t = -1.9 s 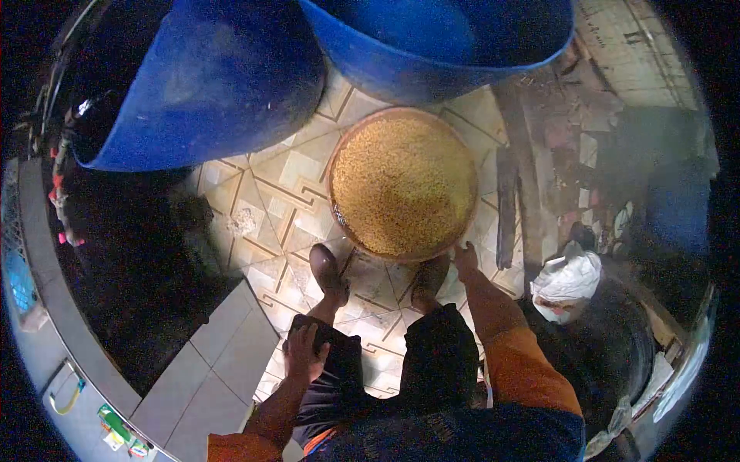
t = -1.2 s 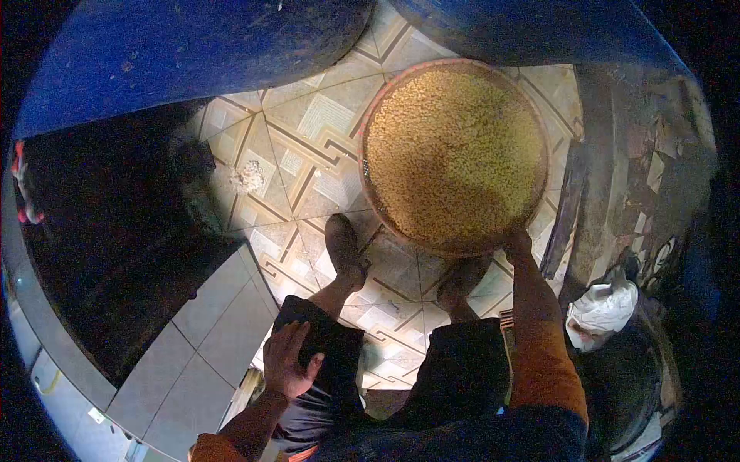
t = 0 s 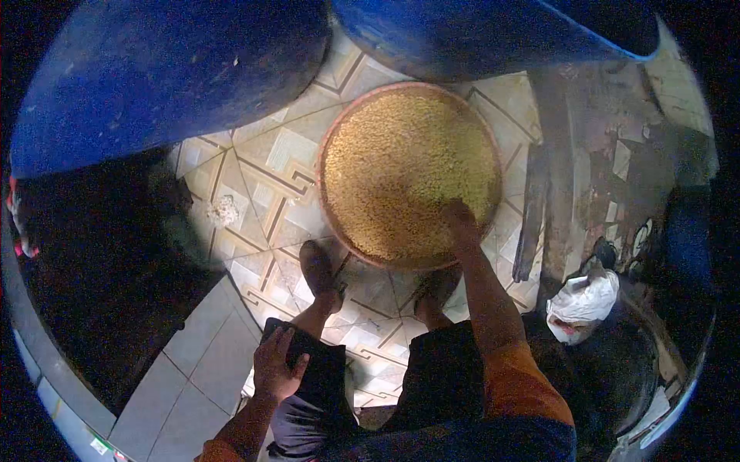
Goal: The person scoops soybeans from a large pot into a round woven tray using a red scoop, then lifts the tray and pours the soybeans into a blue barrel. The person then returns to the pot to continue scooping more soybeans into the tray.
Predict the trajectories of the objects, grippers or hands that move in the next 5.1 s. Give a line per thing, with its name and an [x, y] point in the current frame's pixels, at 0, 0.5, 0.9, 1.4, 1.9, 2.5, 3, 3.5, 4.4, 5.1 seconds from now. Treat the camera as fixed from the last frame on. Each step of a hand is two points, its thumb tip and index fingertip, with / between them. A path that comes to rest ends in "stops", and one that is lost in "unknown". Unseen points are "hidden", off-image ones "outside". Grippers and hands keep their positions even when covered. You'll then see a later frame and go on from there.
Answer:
round woven tray: [410, 176] [410, 176] [409, 173] [411, 173] [410, 183] [385, 263] hidden hidden outside [335, 255]
left hand: [307, 353]/[289, 328] [332, 230]/[319, 215] [330, 201]/[311, 190] [330, 202]/[326, 201] [320, 198]/[321, 197] [234, 283]/[234, 265] [109, 431]/[90, 409] unknown
right hand: [460, 201]/[461, 195] [504, 164]/[487, 158] [491, 194]/[494, 180] [495, 186]/[493, 187] [500, 196]/[502, 196] [571, 292]/[559, 286] unknown

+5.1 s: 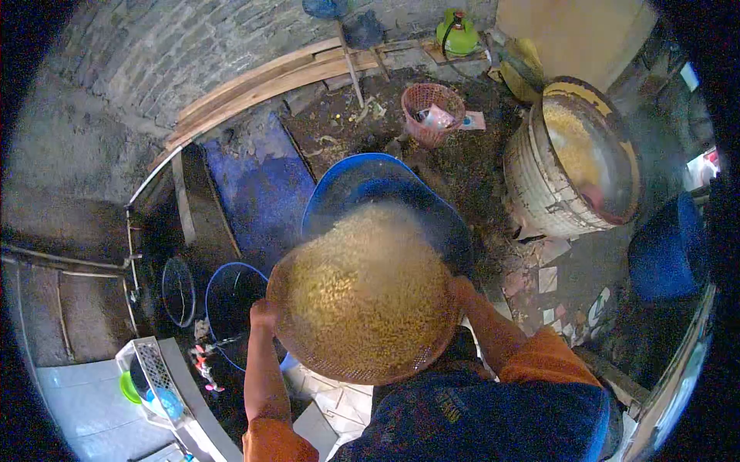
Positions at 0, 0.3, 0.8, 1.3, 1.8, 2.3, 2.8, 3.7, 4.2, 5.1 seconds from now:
round woven tray: [364, 300] [359, 302] [356, 294] [356, 281] [358, 271] [354, 308] [388, 306] [399, 370] [413, 348] [409, 330]
left hand: [277, 303]/[275, 304] [276, 285]/[278, 283] [271, 265]/[272, 259] [270, 252]/[270, 247] [268, 214]/[259, 207] [261, 263]/[259, 253] [289, 347]/[285, 332] [326, 435]/[325, 429] [341, 436]/[343, 431] [374, 416]/[372, 413]
right hand: [451, 282]/[451, 280] [444, 290]/[444, 286] [441, 296]/[442, 294] [448, 306]/[443, 299] [455, 298]/[448, 288] [450, 303]/[445, 295] [485, 309]/[478, 299] [437, 377]/[437, 369] [449, 367]/[454, 361] [485, 386]/[487, 387]

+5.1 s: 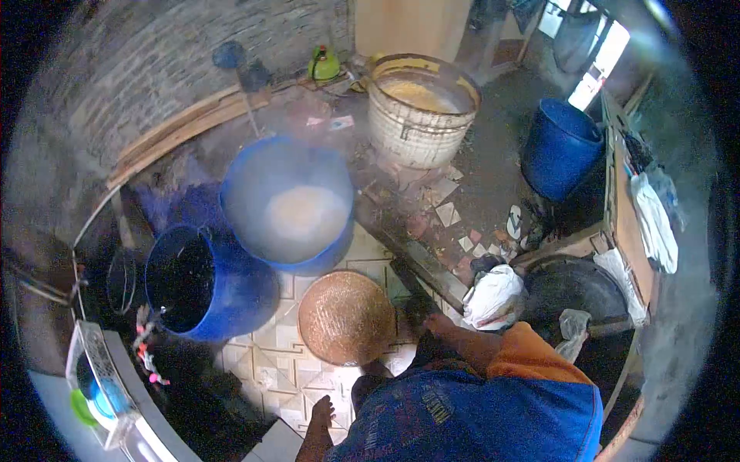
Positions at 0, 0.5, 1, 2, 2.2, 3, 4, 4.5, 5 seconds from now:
red plastic scoop: [450, 123] [450, 123] [450, 123] [450, 123] [428, 102] [423, 135] [428, 108] [396, 124] [391, 117]
left hand: [327, 392]/[327, 393] [354, 339]/[351, 340] [387, 288]/[379, 291] [390, 155]/[387, 161] [375, 172]/[379, 180] [426, 123]/[422, 129] [457, 127]/[452, 128] [470, 135]/[465, 139] [462, 129]/[458, 139]
right hand: [422, 322]/[427, 324] [460, 292]/[464, 295] [487, 286]/[487, 288] [454, 97]/[454, 99] [438, 86]/[439, 85] [417, 117]/[418, 118] [421, 101]/[423, 103] [398, 116]/[395, 115] [397, 100]/[398, 102]

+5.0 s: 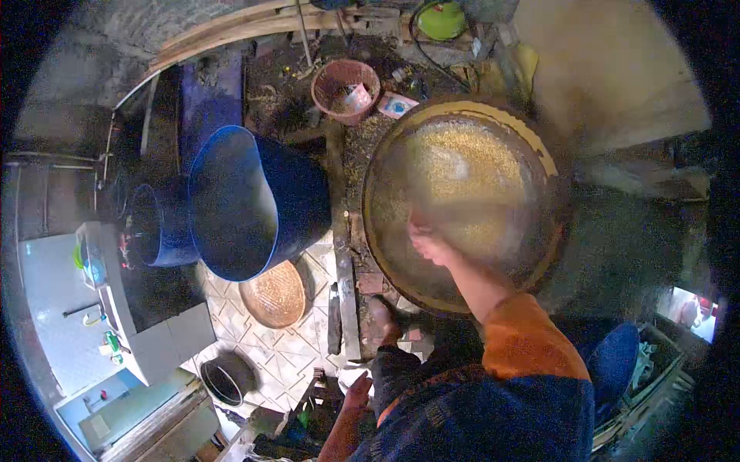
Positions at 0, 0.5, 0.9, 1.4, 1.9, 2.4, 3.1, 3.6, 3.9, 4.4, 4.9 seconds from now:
red plastic scoop: [417, 215] [418, 224] [424, 212] [375, 224] [270, 289] [252, 272] [216, 273] [201, 268] [252, 219] [502, 204] [459, 242]
left hand: [369, 380]/[367, 372] [359, 377]/[356, 370] [353, 379]/[348, 371] [350, 377]/[350, 370] [322, 406]/[326, 401] [311, 407]/[315, 401] [307, 408]/[312, 403] [317, 401]/[320, 396] [311, 392]/[314, 385] [347, 363]/[349, 356] [373, 373]/[371, 364]
right hand: [412, 233]/[412, 234] [452, 266]/[448, 264] [466, 273]/[461, 269] [381, 315]/[379, 310] [245, 340]/[246, 340] [229, 321]/[232, 317] [203, 317]/[204, 312] [204, 319]/[190, 314] [231, 323]/[222, 300] [494, 227]/[498, 220] [437, 250]/[439, 247]

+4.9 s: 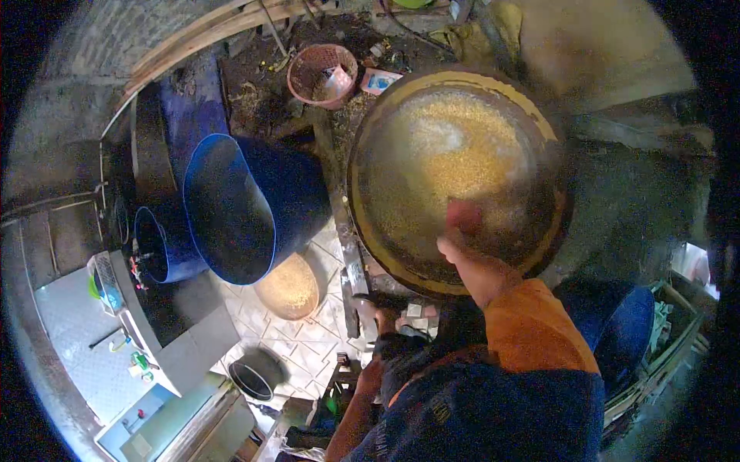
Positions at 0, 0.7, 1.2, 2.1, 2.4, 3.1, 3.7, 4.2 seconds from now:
red plastic scoop: [462, 217] [395, 201] [403, 212] [232, 340] [225, 325] [178, 334] [192, 305] [496, 198]
left hand: [384, 365]/[382, 355] [376, 353]/[375, 344] [364, 358]/[360, 350] [335, 385]/[339, 379] [336, 397]/[339, 391] [329, 397]/[333, 392] [330, 388]/[334, 382] [355, 339]/[357, 331]
right hand: [437, 233]/[440, 229] [417, 229]/[420, 231] [448, 262]/[445, 249] [256, 350]/[252, 342] [239, 333]/[236, 326] [201, 336]/[194, 332] [237, 348]/[223, 326] [473, 204]/[476, 201]

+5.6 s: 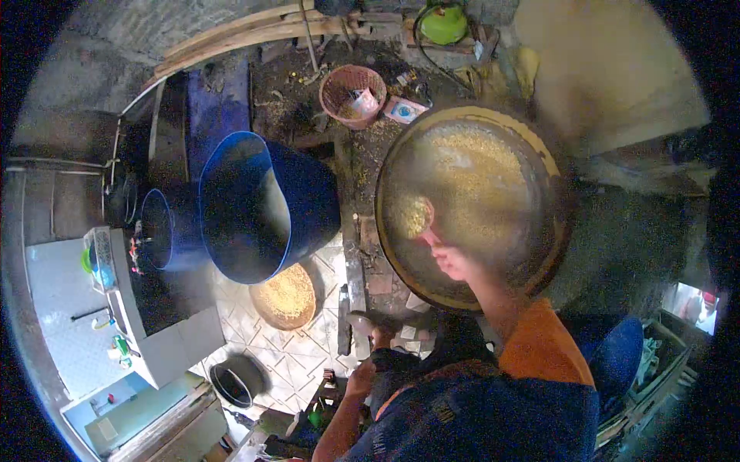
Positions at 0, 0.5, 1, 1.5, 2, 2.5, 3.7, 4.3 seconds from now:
red plastic scoop: [416, 218] [445, 230] [359, 276] [232, 337] [205, 320] [177, 323] [512, 222] [446, 238]
left hand: [373, 365]/[373, 358] [360, 363]/[356, 354] [349, 370]/[348, 362] [325, 402]/[329, 397] [323, 410]/[328, 406] [310, 402]/[315, 397] [371, 360]/[369, 351] [384, 366]/[381, 362]
right hand: [434, 247]/[434, 246] [474, 275]/[472, 263] [410, 326]/[404, 305] [251, 346]/[249, 340] [222, 329]/[221, 324] [202, 328]/[195, 323] [493, 250]/[496, 246] [425, 251]/[427, 251]

